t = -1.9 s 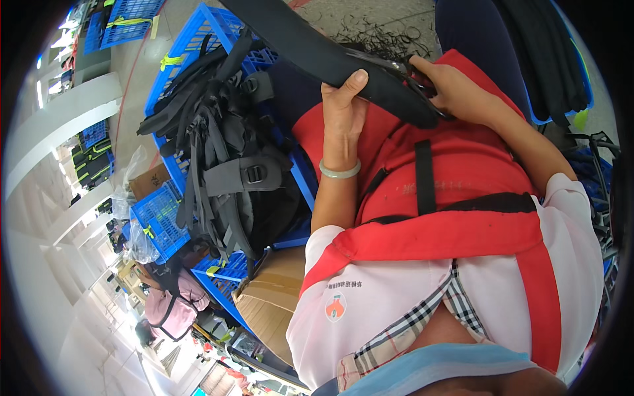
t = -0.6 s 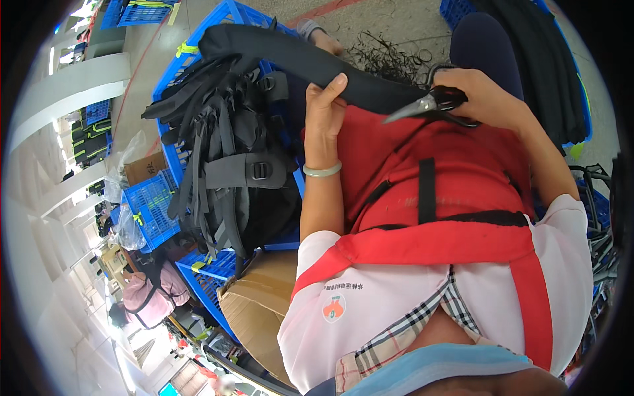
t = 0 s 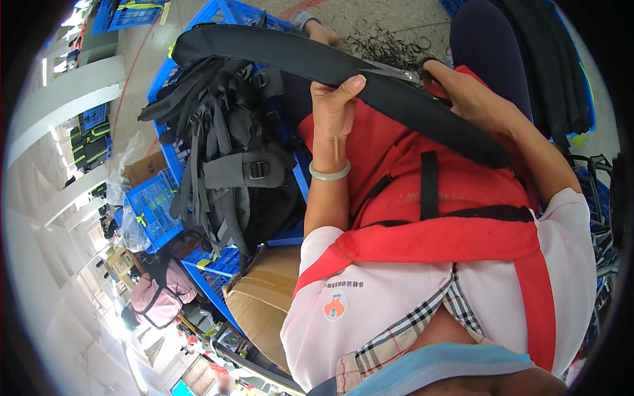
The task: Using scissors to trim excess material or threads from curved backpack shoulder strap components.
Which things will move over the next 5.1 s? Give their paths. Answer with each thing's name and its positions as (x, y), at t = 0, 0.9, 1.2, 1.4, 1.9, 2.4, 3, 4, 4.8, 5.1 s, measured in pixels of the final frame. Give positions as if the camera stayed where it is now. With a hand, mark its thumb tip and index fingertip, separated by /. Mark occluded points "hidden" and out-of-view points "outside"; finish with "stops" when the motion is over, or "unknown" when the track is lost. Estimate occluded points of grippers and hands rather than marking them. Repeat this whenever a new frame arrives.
black-handled scissors: (412, 77) (413, 78) (406, 73) (396, 70) (397, 72) (385, 62) (393, 63) (373, 53) stops
black padded shoulder strap: (352, 76) (362, 81) (364, 84) (364, 86) (367, 93) (365, 86) (372, 88) stops
left hand: (363, 79)/(351, 63) (372, 84)/(360, 72) (357, 70)/(344, 58) (360, 76)/(349, 65) (322, 67)/(319, 52) (338, 67)/(321, 51) (346, 68)/(331, 52) (326, 62)/(317, 49) (324, 66)/(315, 51) (304, 64)/(297, 51)
right hand: (433, 108)/(423, 73) (427, 104)/(425, 79) (424, 102)/(419, 74) (417, 101)/(411, 66) (408, 96)/(407, 79) (404, 91)/(393, 59) (416, 102)/(400, 61) (396, 87)/(385, 51) (391, 75)/(389, 61) (390, 73)/(390, 61)

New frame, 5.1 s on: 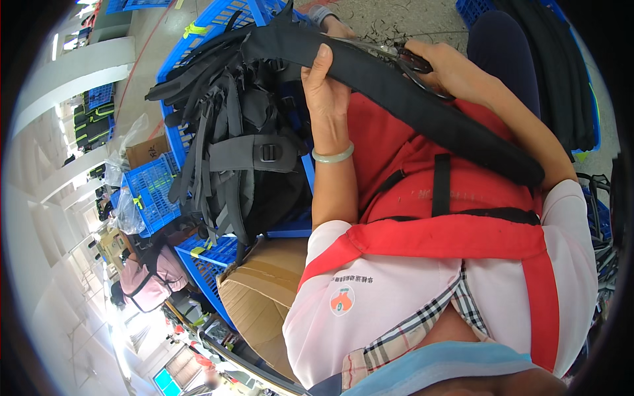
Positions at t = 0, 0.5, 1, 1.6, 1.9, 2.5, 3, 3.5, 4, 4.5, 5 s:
black-handled scissors: (395, 53) (390, 50) (385, 49) (373, 45) (375, 49) (427, 30) (552, 30) (565, 78) (502, 1) (450, 51) (457, 22)
black padded shoulder strap: (390, 87) (391, 89) (390, 87) (391, 92) (391, 95) (410, 99) (489, 7) (542, 45) hidden hidden hidden
black padded shoulder strap: hidden hidden hidden hidden hidden hidden hidden hidden hidden (204, 136) (201, 80)
left hand: (330, 50)/(322, 38) (335, 52)/(325, 41) (340, 52)/(328, 42) (320, 54)/(317, 42) (321, 55)/(318, 44) (311, 42)/(323, 35) (364, 47)/(368, 38) (406, 57)/(405, 51) (326, 111)/(320, 98) (213, 135)/(198, 129) (186, 100)/(198, 69)
right hand: (411, 70)/(412, 59) (417, 78)/(406, 50) (405, 71)/(405, 56) (406, 70)/(387, 40) (404, 71)/(387, 49) (411, 39)/(420, 44) unknown

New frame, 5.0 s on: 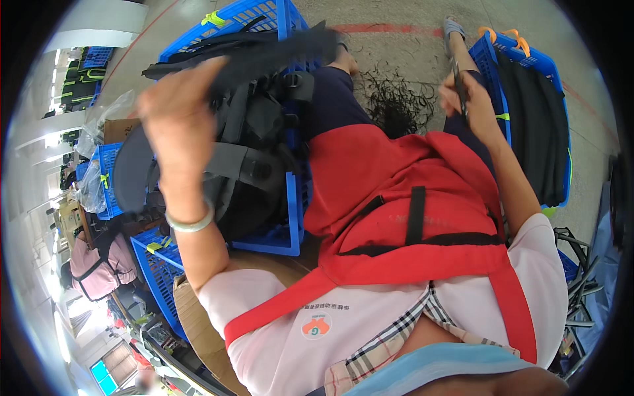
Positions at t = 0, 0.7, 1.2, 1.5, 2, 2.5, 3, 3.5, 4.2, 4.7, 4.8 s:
black-handled scissors: (459, 81) (422, 129) (412, 133) (400, 108) (396, 89) (412, 76) (455, 60) (448, 75) (536, 88) (484, 96) (480, 97)
black padded shoulder strap: (220, 77) (323, 91) (308, 82) (316, 82) (339, 68) (345, 21) (403, 137) (392, 150) (417, 48) (350, 62) (342, 60)
left hand: (199, 93)/(221, 65) (384, 141)/(380, 123) (317, 77)/(312, 66) (333, 82)/(325, 67) (372, 82)/(363, 69) (377, 45)/(370, 34) (396, 167)/(386, 161) (416, 88)/(416, 79) (416, 108)/(411, 86) (356, 65)/(351, 50) (353, 65)/(347, 48)
right hand: (443, 95)/(444, 89) (406, 154)/(413, 136) (405, 156)/(413, 143) (407, 141)/(411, 115) (393, 124)/(405, 94) (404, 99)/(412, 95) (434, 70)/(430, 62) (436, 88)/(429, 89) (521, 79)/(513, 71) (460, 103)/(462, 97) (454, 106)/(458, 97)

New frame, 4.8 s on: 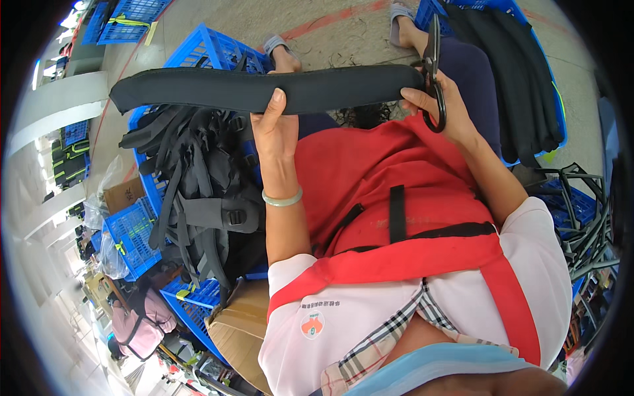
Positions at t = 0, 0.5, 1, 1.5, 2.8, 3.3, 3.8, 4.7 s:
black-handled scissors: (431, 71) (375, 83) (376, 114) (374, 125) (368, 127) (371, 128) (363, 122) (360, 118)
black padded shoulder strap: (269, 92) (247, 108) (215, 115) (225, 107) (250, 106) (273, 111) (266, 106) (275, 105)
left hand: (281, 93)/(271, 77) (341, 103)/(335, 88) (303, 122)/(288, 103) (323, 130)/(311, 115) (325, 131)/(312, 117) (302, 124)/(298, 107) (321, 130)/(308, 116) (318, 126)/(308, 112)
right hand: (403, 92)/(407, 80) (346, 109)/(348, 88) (382, 154)/(386, 118) (385, 168)/(385, 126) (382, 170)/(382, 126) (373, 156)/(384, 130) (377, 156)/(370, 117) (376, 149)/(367, 106)

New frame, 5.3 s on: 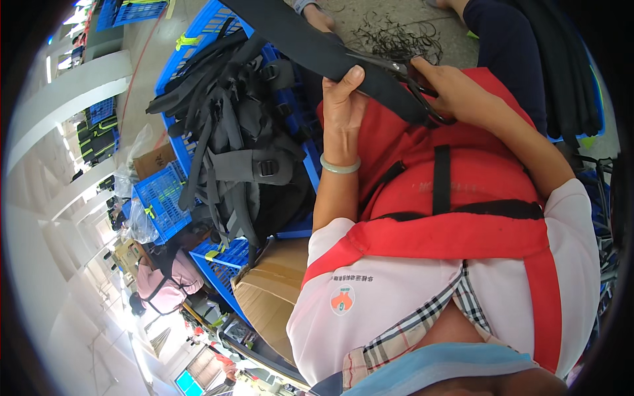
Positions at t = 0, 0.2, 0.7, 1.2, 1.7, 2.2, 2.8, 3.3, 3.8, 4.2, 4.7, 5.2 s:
black-handled scissors: (404, 72) (407, 70) (428, 91) (409, 66) (402, 62) (401, 56) (400, 57) (407, 60) (395, 52) (402, 53) (427, 21) (568, 66)
black padded shoulder strap: (315, 51) (315, 45) (290, 60) (324, 70) (338, 67) (359, 63) (375, 72) (390, 78) (383, 83) (396, 84) (492, 82) hidden
left hand: (358, 70)/(350, 57) (367, 69)/(360, 56) (331, 53)/(324, 44) (349, 65)/(341, 51) (361, 62)/(350, 52) (356, 54)/(350, 46) (365, 56)/(361, 48) (370, 56)/(369, 49) (346, 47)/(346, 34) (355, 43)/(354, 39) (404, 20)/(408, 12) (414, 42)/(419, 34)
right hand: (424, 100)/(413, 66) (416, 94)/(417, 76) (441, 103)/(438, 86) (432, 108)/(428, 71) (417, 90)/(415, 66) (416, 83)/(413, 57) (414, 82)/(408, 60) (418, 80)/(414, 60) (412, 77)/(403, 50) (414, 73)/(408, 53) (424, 49)/(431, 38) (553, 42)/(554, 44)

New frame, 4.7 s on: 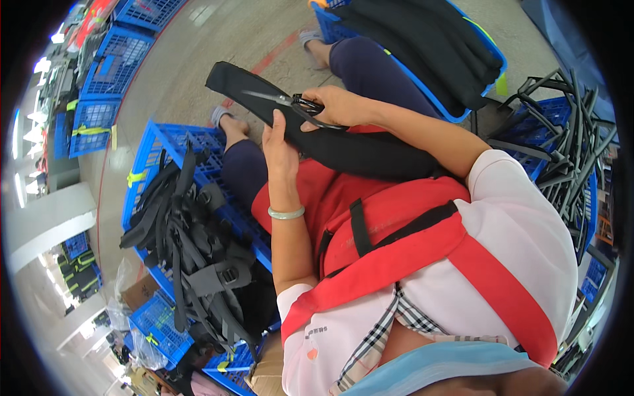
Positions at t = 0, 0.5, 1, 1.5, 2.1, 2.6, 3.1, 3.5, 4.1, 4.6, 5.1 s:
black-handled scissors: (295, 102) (439, 40) (362, 38) (334, 83) (324, 107) (287, 122) (282, 154) (283, 154) (280, 140) (280, 137) (265, 148)
black padded shoulder strap: (322, 141) (412, 19) (412, 19) hidden hidden hidden hidden hidden hidden hidden hidden
black padded shoulder strap: hidden hidden hidden hidden (172, 242) (138, 291) (220, 209) (210, 199) (219, 189) (212, 196) (200, 203)
left hand: (279, 112)/(282, 100) (298, 122)/(301, 112) (291, 135)/(291, 126) (231, 249)/(223, 244) (174, 237)/(167, 237) (142, 309)/(141, 304) (295, 210)/(299, 213) (268, 197)/(263, 186) (261, 189)/(256, 178) (232, 194)/(222, 185) (255, 181)/(240, 176)
right hand: (302, 127)/(306, 113) (417, 30)/(419, 32) (359, 52)/(365, 46) (346, 86)/(335, 74) (335, 105)/(321, 98) (289, 134)/(297, 137) (287, 173)/(284, 161) (287, 179)/(286, 167) (284, 167)/(290, 159) (282, 167)/(283, 156) (268, 174)/(267, 162)

